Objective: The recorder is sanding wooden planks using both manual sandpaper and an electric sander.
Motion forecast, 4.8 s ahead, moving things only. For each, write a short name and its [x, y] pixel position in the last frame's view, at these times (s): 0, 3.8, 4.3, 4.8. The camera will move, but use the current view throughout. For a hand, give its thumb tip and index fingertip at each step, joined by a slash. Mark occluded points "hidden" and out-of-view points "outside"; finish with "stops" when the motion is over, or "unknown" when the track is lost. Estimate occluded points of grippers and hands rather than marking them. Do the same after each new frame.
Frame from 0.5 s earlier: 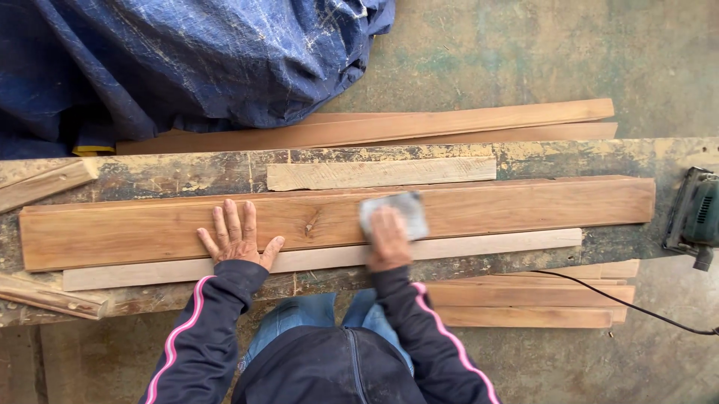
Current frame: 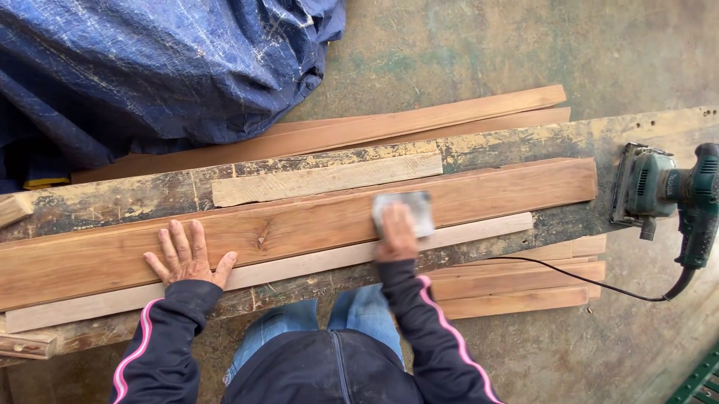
gray folded sandpaper sheet: [403, 214] outside stops
left hand: [236, 258]/[194, 221] outside outside outside

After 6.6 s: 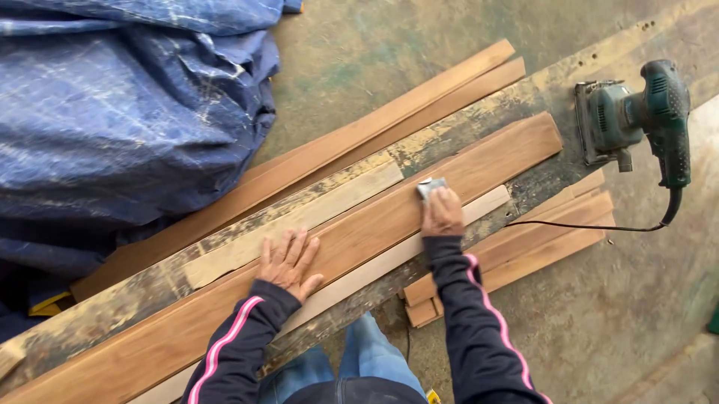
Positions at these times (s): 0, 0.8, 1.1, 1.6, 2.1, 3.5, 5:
crumpled blue-white sandpaper: [433, 192] [462, 189] [399, 236] [464, 197] [499, 173] [499, 145] [495, 159]
right hand: [427, 202]/[433, 193] [455, 193]/[453, 186] [399, 248]/[392, 239] [464, 203]/[455, 195] [493, 177]/[487, 172] [482, 154]/[479, 155] [486, 165]/[482, 163]

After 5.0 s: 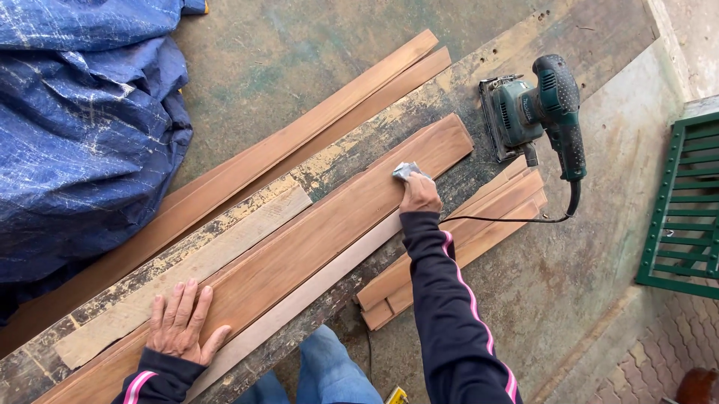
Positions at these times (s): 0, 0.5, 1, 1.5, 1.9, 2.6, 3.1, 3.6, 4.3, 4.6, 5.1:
crumpled blue-white sandpaper: [409, 174] [405, 165] [417, 162] [442, 159] [379, 192] [457, 133] [442, 156] [296, 261] [144, 383] [136, 362] [209, 309]
left hand: [228, 328]/[207, 289] [227, 326]/[206, 288] [231, 327]/[207, 289] [230, 325]/[207, 287] [228, 324]/[206, 286] [227, 323]/[203, 287] [225, 323]/[202, 286] [212, 339]/[178, 306] outside outside outside
right hand: [400, 182]/[396, 180] [397, 174]/[394, 175] [409, 172]/[405, 175] [441, 164]/[439, 161] [381, 196]/[375, 190] [447, 143]/[447, 144] [442, 162]/[440, 158] [302, 272]/[288, 265] [160, 392]/[135, 386] [142, 375]/[125, 368] [205, 316]/[204, 308]

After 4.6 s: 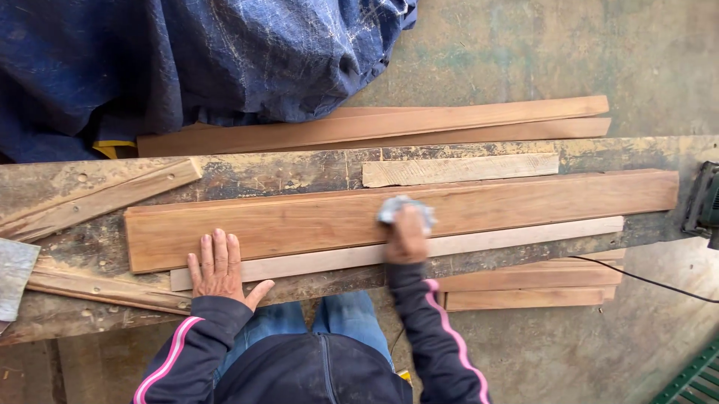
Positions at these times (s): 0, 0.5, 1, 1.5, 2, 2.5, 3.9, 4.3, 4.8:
gray folded sandpaper sheet: [11, 278] [11, 278] [11, 278] [11, 278] [11, 278] [11, 278] [11, 278] [17, 279] outside
crumpled blue-white sandpaper: [406, 213] [471, 205] [483, 208] [323, 230] [243, 251] [284, 216] [324, 228] [261, 243] [387, 227]
brown folded sandpaper: outside outside outside outside outside outside [20, 301] outside outside
left hand: [271, 284]/[230, 235] [272, 286]/[227, 237] [266, 282]/[231, 243] [64, 308]/[5, 298] [20, 302]/[4, 295] outside [17, 306]/[4, 299] [110, 289]/[55, 259] [51, 276]/[34, 261]
right hand: [401, 225]/[398, 213] [463, 208]/[464, 203] [473, 218]/[466, 218] [330, 246]/[313, 235] [258, 261]/[245, 250] [281, 232]/[272, 219] [323, 244]/[310, 236] [263, 261]/[246, 246] [378, 236]/[376, 223]

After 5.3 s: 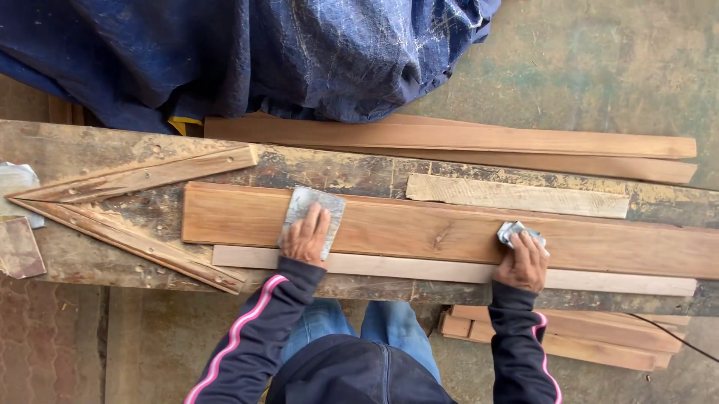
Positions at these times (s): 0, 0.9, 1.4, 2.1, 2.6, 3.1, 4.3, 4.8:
gray folded sandpaper sheet: [312, 221] [259, 218] [219, 219] [174, 215] [196, 228] [282, 233] [368, 246] [425, 239]
crumpled blue-white sandpaper: [521, 238] [439, 227] [351, 202] [367, 205] [397, 208] [513, 241] [521, 240] [523, 238]
left hand: [324, 241]/[324, 212] [271, 233]/[253, 207] [261, 232]/[240, 207] [254, 227]/[234, 202] [276, 229]/[255, 204] [296, 217]/[278, 208] [353, 230]/[343, 208] [422, 230]/[419, 210]
right hand: [512, 247]/[508, 233] [445, 244]/[428, 229] [360, 216]/[338, 207] [366, 215]/[348, 209] [408, 222]/[387, 216] [518, 249]/[503, 242] [522, 248]/[510, 242] [523, 245]/[513, 239]

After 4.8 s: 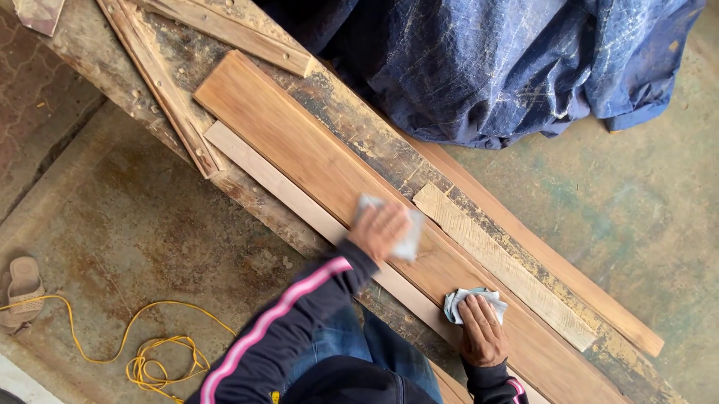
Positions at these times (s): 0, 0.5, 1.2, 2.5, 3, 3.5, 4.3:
gray folded sandpaper sheet: [389, 227] [240, 102] [229, 94] outside outside stops
crumpled blue-white sandpaper: [474, 306] [363, 200] [407, 245] [349, 152] [333, 149] [330, 166] [313, 166]
brown folded sandpaper: [39, 12] [39, 12] [39, 12] [39, 12] [115, 0] outside [448, 303]
left hand: [392, 237]/[403, 216] [262, 128]/[260, 89] [259, 126]/[258, 86] outside [131, 49]/[91, 10] outside [314, 199]/[329, 178]
right hand: [470, 314]/[464, 301] [366, 225]/[354, 204] [407, 257]/[389, 238] [343, 164]/[336, 146] [330, 162]/[322, 144] [322, 181]/[323, 156] [430, 303]/[442, 287]

